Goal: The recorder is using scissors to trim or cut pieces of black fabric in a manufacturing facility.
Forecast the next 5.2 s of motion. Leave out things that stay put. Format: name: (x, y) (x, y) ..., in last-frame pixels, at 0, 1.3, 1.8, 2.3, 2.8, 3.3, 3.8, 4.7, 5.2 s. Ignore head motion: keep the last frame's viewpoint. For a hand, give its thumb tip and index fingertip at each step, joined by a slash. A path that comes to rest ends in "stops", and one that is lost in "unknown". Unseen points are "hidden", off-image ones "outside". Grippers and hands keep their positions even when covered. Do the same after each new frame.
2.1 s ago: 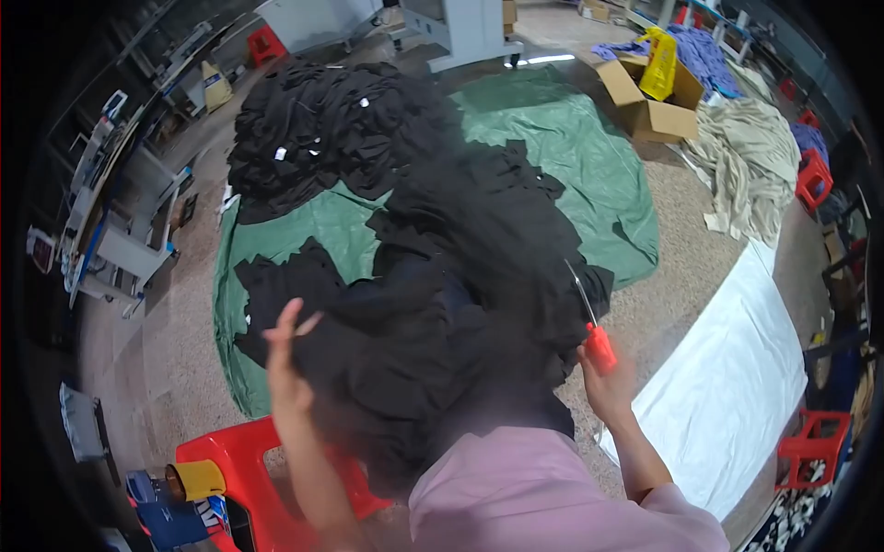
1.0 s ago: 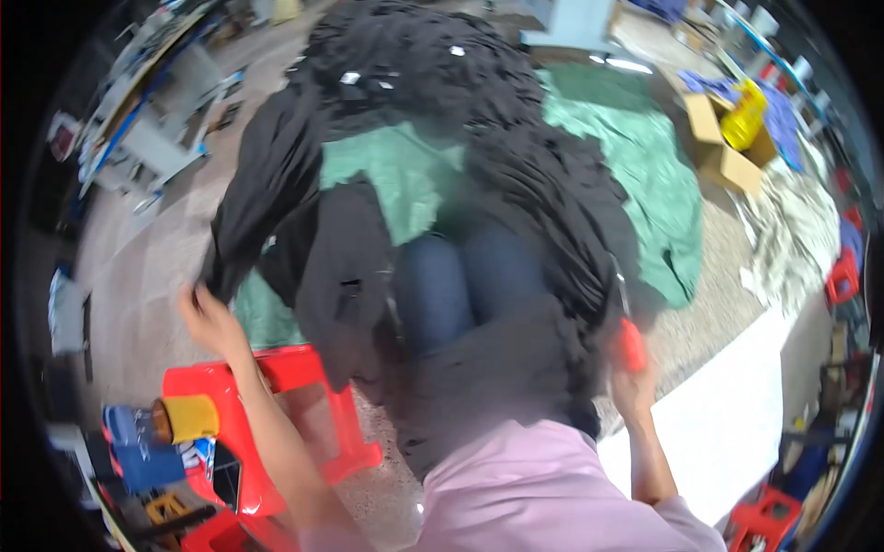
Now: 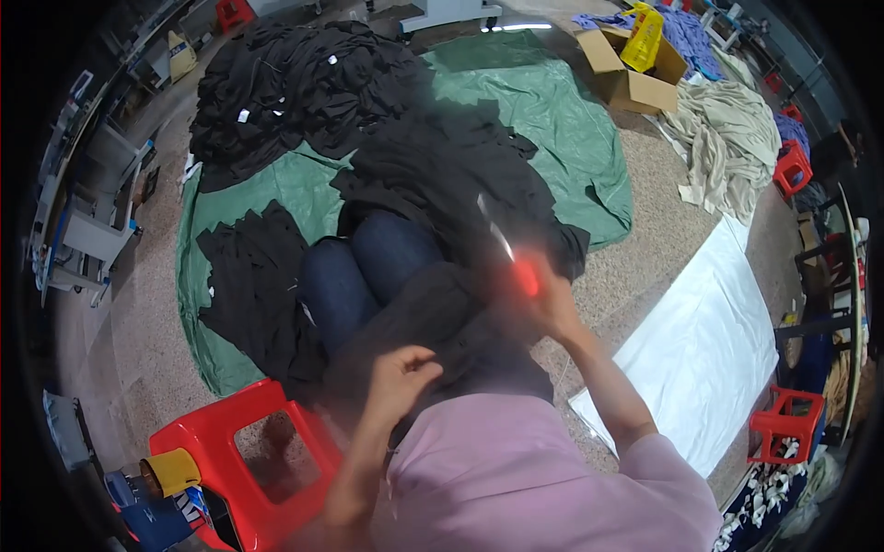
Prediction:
red-handled thread scissors: (521, 268) (495, 388) (539, 370) (524, 374) (522, 373) (514, 371) (528, 324) (460, 287) (457, 406)
black garment: (435, 328) (436, 317) (459, 313) (459, 307) (460, 307) (457, 306) (391, 306) (378, 326) (397, 320)
left hand: (436, 367)/(435, 358) (393, 350)/(397, 351) (436, 326)/(425, 317) (435, 330)/(433, 324) (430, 332)/(427, 321) (427, 331)/(424, 325) (313, 318)/(303, 302) (362, 335)/(358, 343) (366, 354)/(360, 352)
right hand: (524, 289)/(519, 247) (495, 404)/(515, 389) (526, 386)/(542, 373) (515, 391)/(533, 377) (516, 390)/(529, 374) (507, 388)/(526, 377) (517, 333)/(522, 298) (462, 313)/(455, 266) (472, 424)/(476, 398)

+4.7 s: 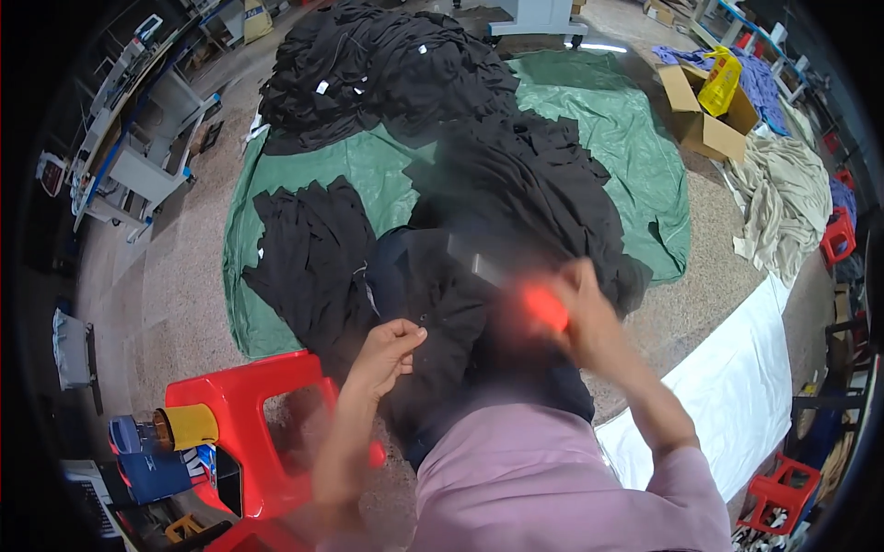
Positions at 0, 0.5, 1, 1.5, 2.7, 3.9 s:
red-handled thread scissors: (536, 301) (505, 414) (501, 414) (534, 403) (532, 399) (615, 292)
black garment: (449, 324) (464, 319) (462, 322) (472, 320) (460, 318) (166, 149)
left hand: (422, 329)/(416, 335) (422, 348)/(416, 344) (415, 349)/(410, 347) (457, 352)/(456, 317) (436, 317)/(438, 340) unknown
right hand: (532, 325)/(535, 280) (516, 433)/(525, 409) (519, 433)/(523, 408) (546, 421)/(545, 398) (546, 421)/(550, 399) (608, 305)/(616, 287)

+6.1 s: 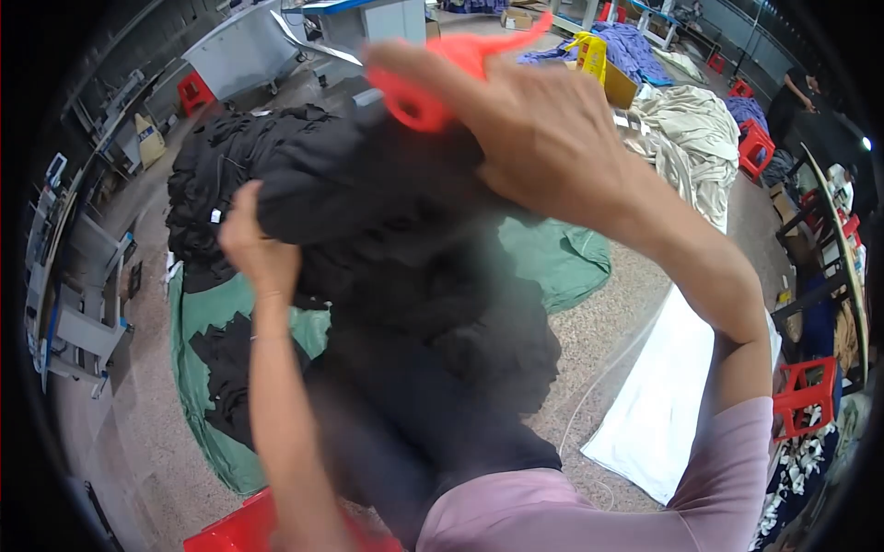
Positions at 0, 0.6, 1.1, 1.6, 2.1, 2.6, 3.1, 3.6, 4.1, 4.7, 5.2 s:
red-handled thread scissors: (421, 80) (423, 179) (512, 356) (496, 372) (468, 473) (593, 415) (510, 449) (503, 474) (511, 474) (504, 439) (489, 438)
black garment: (380, 179) (350, 355) (395, 407) (408, 398) (389, 408) (391, 418) (388, 416) (392, 417) (391, 413) (408, 402) (405, 400)
stack of black garments: (394, 214) (358, 398) (418, 441) hidden hidden hidden hidden hidden hidden hidden hidden
left hand: (285, 212)/(261, 188) (303, 477)/(243, 400) (351, 464)/(323, 447) (328, 359)/(317, 335) (276, 380)/(269, 367) (413, 464)/(393, 455) (413, 436)/(411, 430) (412, 442)/(415, 438) (406, 439)/(408, 436) (394, 397)/(387, 377) (391, 393)/(382, 380)
right hand: (476, 111)/(392, 65) (495, 251)/(379, 170) (510, 383)/(518, 327) (496, 397)/(485, 350) (487, 490)/(453, 448) (563, 440)/(532, 387) (508, 466)/(496, 422) (513, 489)/(513, 469) (528, 489)/(525, 469) (502, 458)/(509, 435) (488, 455)/(493, 432)

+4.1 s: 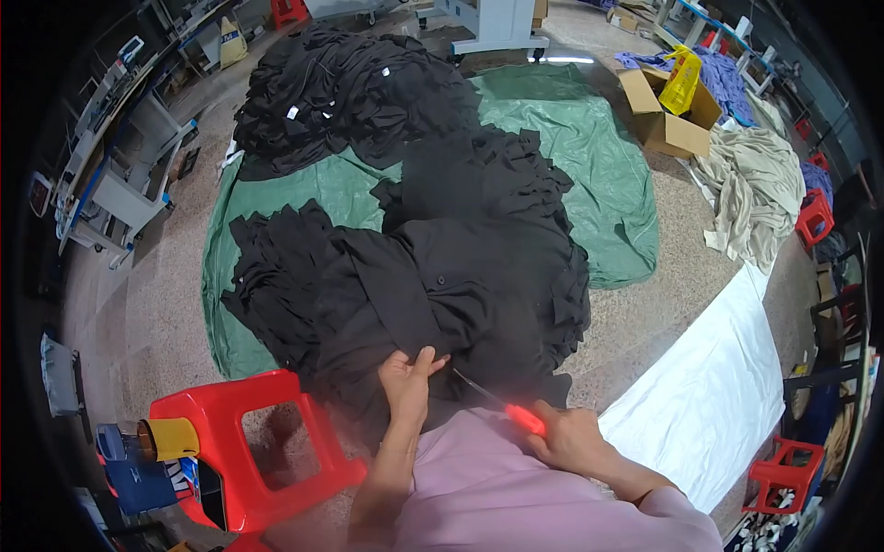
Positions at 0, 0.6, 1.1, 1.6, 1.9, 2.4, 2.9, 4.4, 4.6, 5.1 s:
red-handled thread scissors: (518, 414) (527, 368) (513, 362) (509, 361) (501, 363) (491, 364) (534, 358) (521, 363) (515, 362) (537, 351)
black garment: (421, 317) (444, 308) (441, 306) (438, 305) (437, 305) (437, 303) (458, 307) stops
left hand: (428, 346)/(431, 344) (434, 296)/(434, 273) (432, 291)/(428, 276) (427, 289)/(426, 282) (424, 293)/(423, 289) (424, 294)/(422, 291) (464, 287)/(470, 277) (441, 293)/(442, 283) (439, 293)/(437, 290) (452, 289)/(457, 264)
right hand: (529, 435)/(532, 414) (519, 386)/(532, 366) (507, 378)/(519, 358) (502, 379)/(517, 361) (494, 382)/(512, 367) (494, 384)/(506, 365) (524, 372)/(538, 360) (512, 376)/(525, 363) (507, 376)/(521, 363) (524, 364)/(537, 351)

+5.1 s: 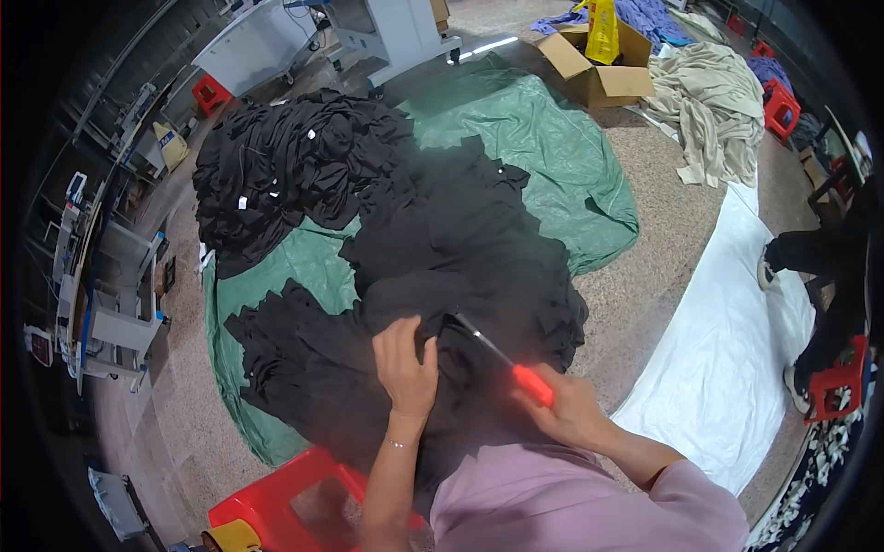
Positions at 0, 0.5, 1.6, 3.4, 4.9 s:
red-handled thread scissors: (525, 378) (529, 379) (547, 360) (559, 326) (514, 346)
black garment: (442, 359) (456, 359) (440, 361) (192, 313) hidden
left hand: (427, 342)/(420, 320) (441, 331)/(444, 320) (403, 354)/(398, 342) unknown
right hand: (514, 396)/(526, 377) (523, 397)/(536, 381) (527, 377)/(537, 359) (546, 341)/(545, 316) (533, 367)/(504, 331)

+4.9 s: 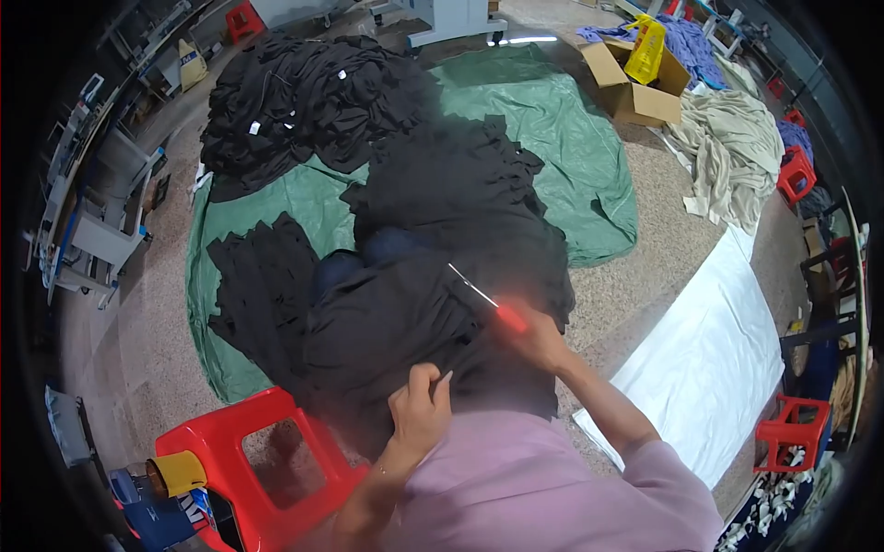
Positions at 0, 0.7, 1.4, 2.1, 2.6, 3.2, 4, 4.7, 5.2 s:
red-handled thread scissors: (506, 315) (488, 261) (503, 195) (482, 369) (475, 363) (488, 347) (531, 313) (501, 381) (488, 383)
left hand: (443, 382)/(435, 376) (407, 358)/(402, 342) (318, 323)/(316, 320) (389, 319)/(387, 309) (382, 311)/(382, 301) (415, 295)/(418, 285) (421, 304)/(420, 287) (417, 310)/(407, 303) (410, 311)/(400, 307)
right hand: (518, 340)/(499, 297) (489, 288)/(493, 245) (495, 231)/(512, 182) (492, 389)/(499, 367) (483, 382)/(491, 361) (501, 371)/(509, 347) (524, 332)/(531, 314) (507, 401)/(513, 379) (495, 402)/(508, 384)

